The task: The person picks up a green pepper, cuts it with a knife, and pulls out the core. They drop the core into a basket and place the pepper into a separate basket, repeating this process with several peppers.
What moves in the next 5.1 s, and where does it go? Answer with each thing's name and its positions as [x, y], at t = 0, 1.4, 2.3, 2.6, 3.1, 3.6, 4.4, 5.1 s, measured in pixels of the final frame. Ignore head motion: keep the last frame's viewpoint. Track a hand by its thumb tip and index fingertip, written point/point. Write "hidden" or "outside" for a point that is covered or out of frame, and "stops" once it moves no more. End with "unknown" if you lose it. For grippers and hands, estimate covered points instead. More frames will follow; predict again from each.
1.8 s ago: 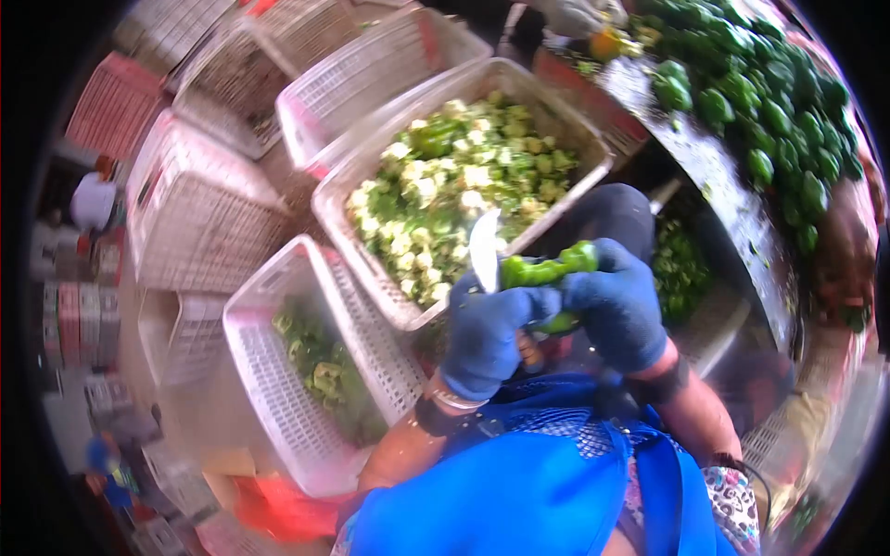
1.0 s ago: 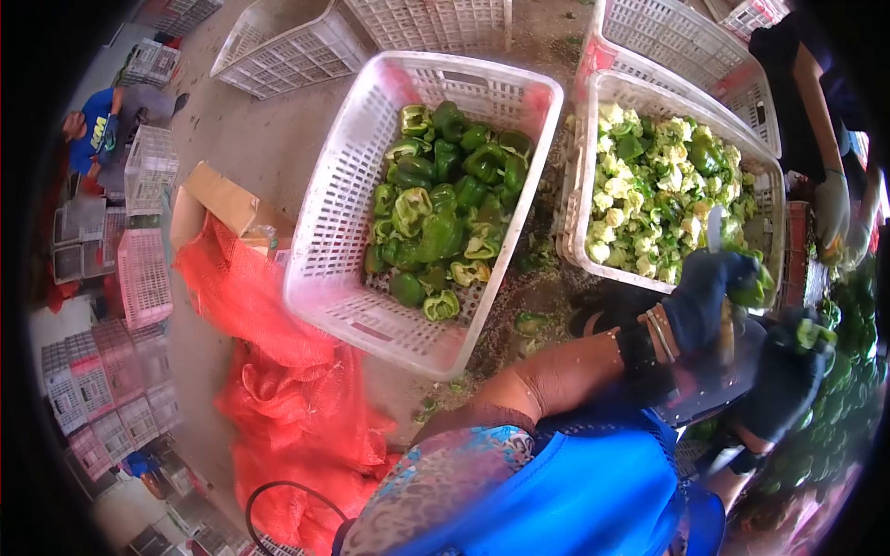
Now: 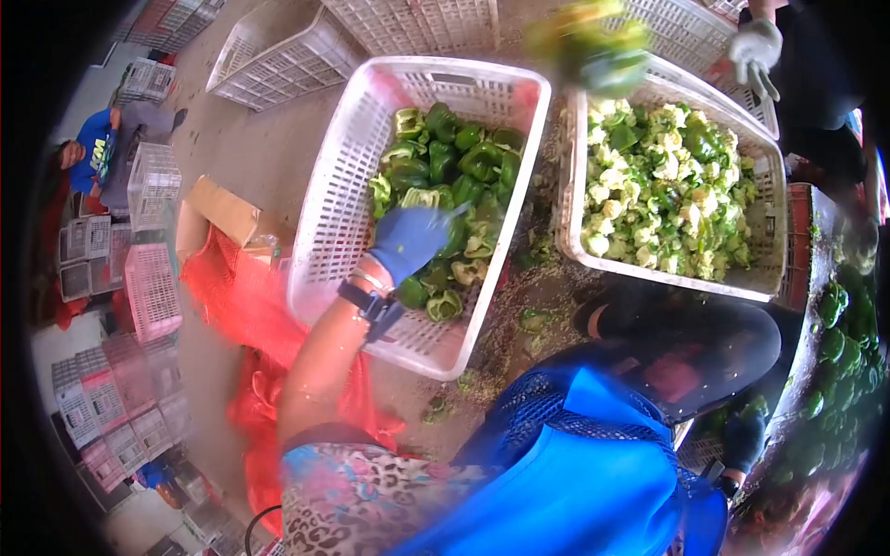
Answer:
curved paring knife: [453, 213] hidden [442, 173] [607, 186] [790, 372] [767, 448] [748, 486] [762, 452]
green bell pepper: [439, 236] [439, 236] [498, 203] [619, 237] [756, 412] [726, 466] [718, 488] [730, 464]
left hand: [447, 222]/[439, 230] [424, 316]/[418, 298] [450, 186]/[484, 190] [597, 192]/[646, 206] [764, 416]/[773, 407] [747, 483]/[748, 461] [718, 524]/[732, 499] [736, 485]/[742, 474]
right hand: [745, 414]/[749, 405] [720, 413]/[724, 406] [711, 412]/[713, 406] [746, 421]/[756, 411] [756, 475]/[785, 424] [725, 500]/[764, 468] [718, 524]/[733, 495] [746, 520]/[751, 514]

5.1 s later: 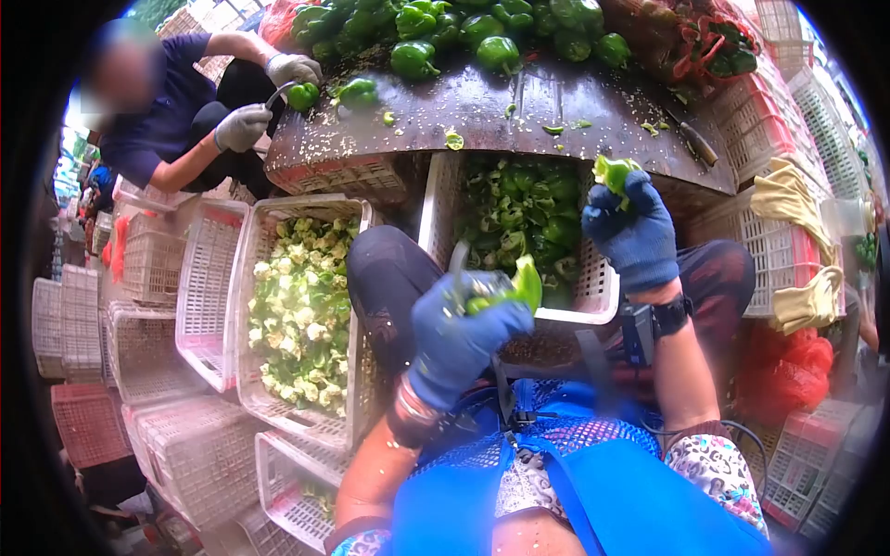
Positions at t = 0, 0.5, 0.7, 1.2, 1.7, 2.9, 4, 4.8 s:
curved paring knife: [459, 275] [460, 311] [460, 324] [505, 293] [444, 122] [508, 209] [554, 222] [443, 147]
green bell pepper: [515, 289] [356, 290] hidden hidden hidden hidden hidden hidden
green bell pepper: [498, 54] [498, 54] [498, 54] [498, 54] [488, 98] [558, 238] [611, 255] [554, 255]
left hand: [518, 306]/[502, 296] [466, 257]/[480, 261] [447, 252]/[460, 256] [520, 318]/[525, 312] [474, 158]/[438, 116] [559, 279]/[519, 174] [558, 260]/[539, 193] [464, 166]/[463, 152]
right hand: [640, 178]/[630, 170] [416, 372]/[368, 301] [436, 261]/[423, 189] [510, 74]/[518, 43] [477, 74]/[472, 78] [540, 302]/[549, 158] [627, 236]/[590, 216] [555, 270]/[522, 201]

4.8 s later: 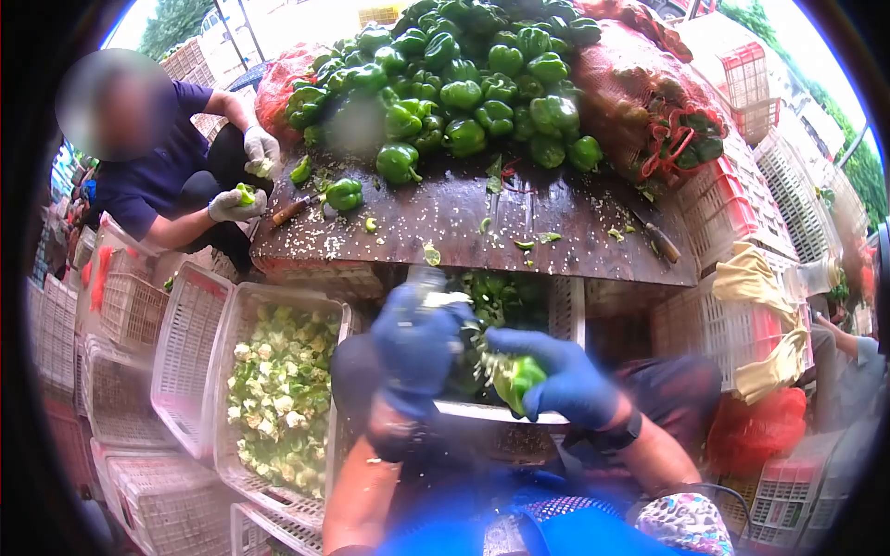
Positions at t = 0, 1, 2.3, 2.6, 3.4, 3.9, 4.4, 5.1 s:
curved paring knife: [424, 285] [424, 316] [475, 384] [476, 377] [459, 390] [443, 396] [435, 268] [459, 261]
straight knife with wooden handle: [652, 232] [652, 232] [575, 202] [641, 217] hidden hidden [655, 236] [655, 236]
yellow-green bell pepper: [553, 115] [536, 202] [534, 214] [534, 214] [534, 214] [534, 214] [519, 223] [515, 314]
pepper slice: hidden hidden [558, 175] [558, 175] [572, 160] hidden hidden hidden
left hand: [442, 305]/[442, 289] [451, 338]/[435, 301] [496, 405]/[502, 403] [497, 401]/[499, 395] [484, 414]/[484, 410] [468, 416]/[474, 411] [460, 280]/[461, 277] [489, 285]/[487, 271]
right hand: [518, 405]/[493, 336] [549, 197]/[520, 169] [601, 203]/[598, 207] [649, 237]/[653, 213] [587, 168]/[573, 154] [487, 291]/[477, 253] [521, 240]/[527, 193] [533, 276]/[504, 275]

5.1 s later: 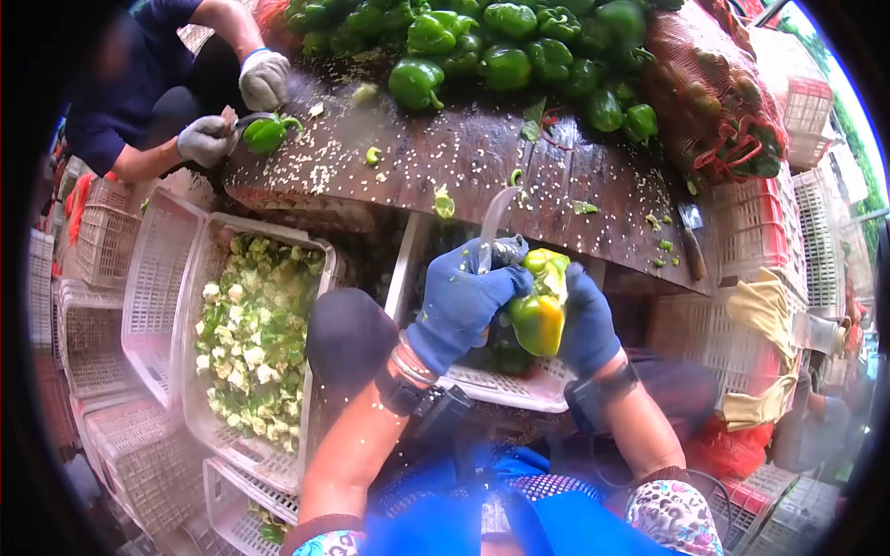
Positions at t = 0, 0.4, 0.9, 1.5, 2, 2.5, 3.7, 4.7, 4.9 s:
curved paring knife: [488, 234] [518, 303] [526, 355] [397, 276] [273, 344] [202, 388] [522, 326] [399, 253] [399, 255]
yellow-green bell pepper: [540, 303] [535, 323] [537, 357] [555, 375] [306, 517] hidden hidden hidden hidden
green bell pepper: [604, 111] [604, 111] [604, 111] [604, 111] [604, 111] [604, 111] [580, 338] hidden hidden
left hand: [522, 274]/[522, 252] [542, 372]/[501, 288] [536, 380]/[513, 360] [451, 287]/[439, 291] [302, 395]/[298, 393] [244, 386]/[247, 361] [532, 365]/[538, 357] [431, 273]/[437, 272] [430, 278]/[438, 279]
right hand: [572, 265]/[535, 253] [556, 367]/[540, 306] [525, 416]/[521, 329] [575, 405]/[564, 336] outside/[279, 506] [549, 271]/[555, 239] [601, 366]/[622, 276] [494, 339]/[507, 330] [489, 344]/[497, 325]

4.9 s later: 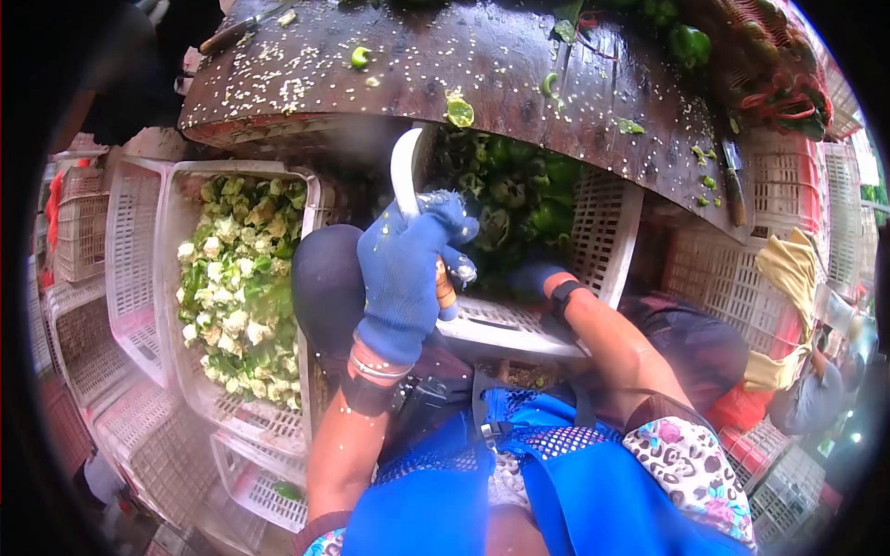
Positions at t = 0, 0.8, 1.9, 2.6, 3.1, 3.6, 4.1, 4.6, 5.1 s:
curved paring knife: [403, 181] [614, 352] [618, 389] [415, 393] [588, 337] [406, 326] [258, 307] [581, 228] [592, 326]
green bell pepper: hidden [649, 357] [612, 450] [535, 442] [594, 355] [512, 409] hidden hidden hidden
green bell pepper: [688, 46] [688, 46] [688, 46] [688, 46] [688, 46] [688, 46] [689, 44] [664, 149] [646, 260]
left hand: [448, 212]/[458, 212] [598, 391]/[596, 378] [598, 466]/[615, 423] [533, 460]/[536, 425] [590, 389]/[584, 336] [361, 308]/[342, 296] [331, 326]/[323, 288] [582, 263]/[591, 240] [603, 355]/[608, 335]
right hand: [506, 276]/[514, 253] [622, 405]/[690, 295] [637, 475]/[610, 390] [683, 299]/[673, 228] [558, 392]/[581, 331] [537, 418]/[529, 376] [713, 68]/[702, 24] [699, 158]/[682, 111] [650, 354]/[712, 222]

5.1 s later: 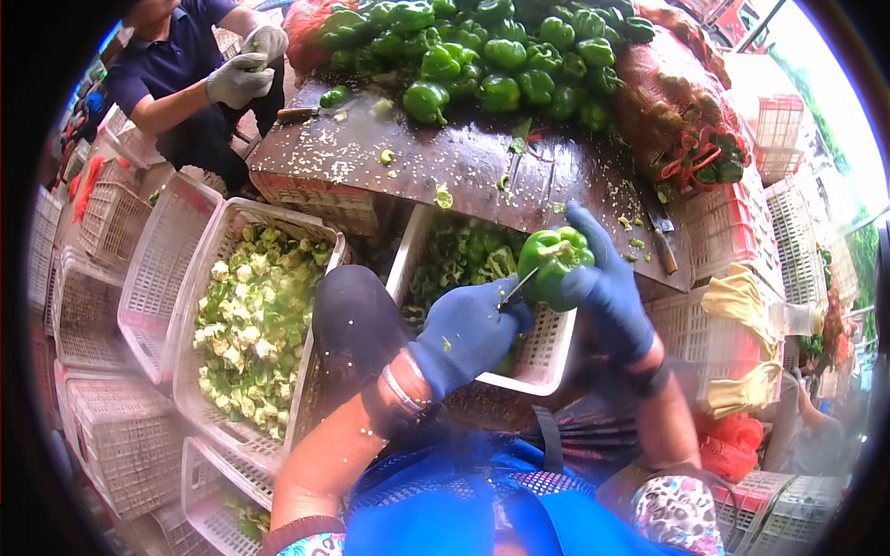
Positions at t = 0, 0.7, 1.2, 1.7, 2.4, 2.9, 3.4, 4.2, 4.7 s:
curved paring knife: [512, 292] [501, 267] [492, 340] [476, 324] [502, 318] [500, 302] [498, 288] [331, 287] [257, 287]
green bell pepper: [555, 267] [516, 312] [488, 381] [496, 354] [536, 323] [519, 307] [493, 326] hidden hidden
left hand: [521, 310]/[526, 302] [515, 326]/[506, 257] [505, 395]/[506, 365] [506, 366]/[505, 349] [532, 371]/[524, 325] [518, 307]/[508, 270] [494, 297]/[489, 289] [267, 241]/[257, 220] [288, 293]/[289, 285]
right hand: [551, 300]/[569, 214] [515, 328]/[532, 254] [509, 410]/[491, 327] [491, 402]/[511, 321] [551, 284]/[524, 275] [542, 301]/[517, 287] [509, 314]/[480, 290] [508, 237]/[521, 191] [403, 112]/[414, 84]

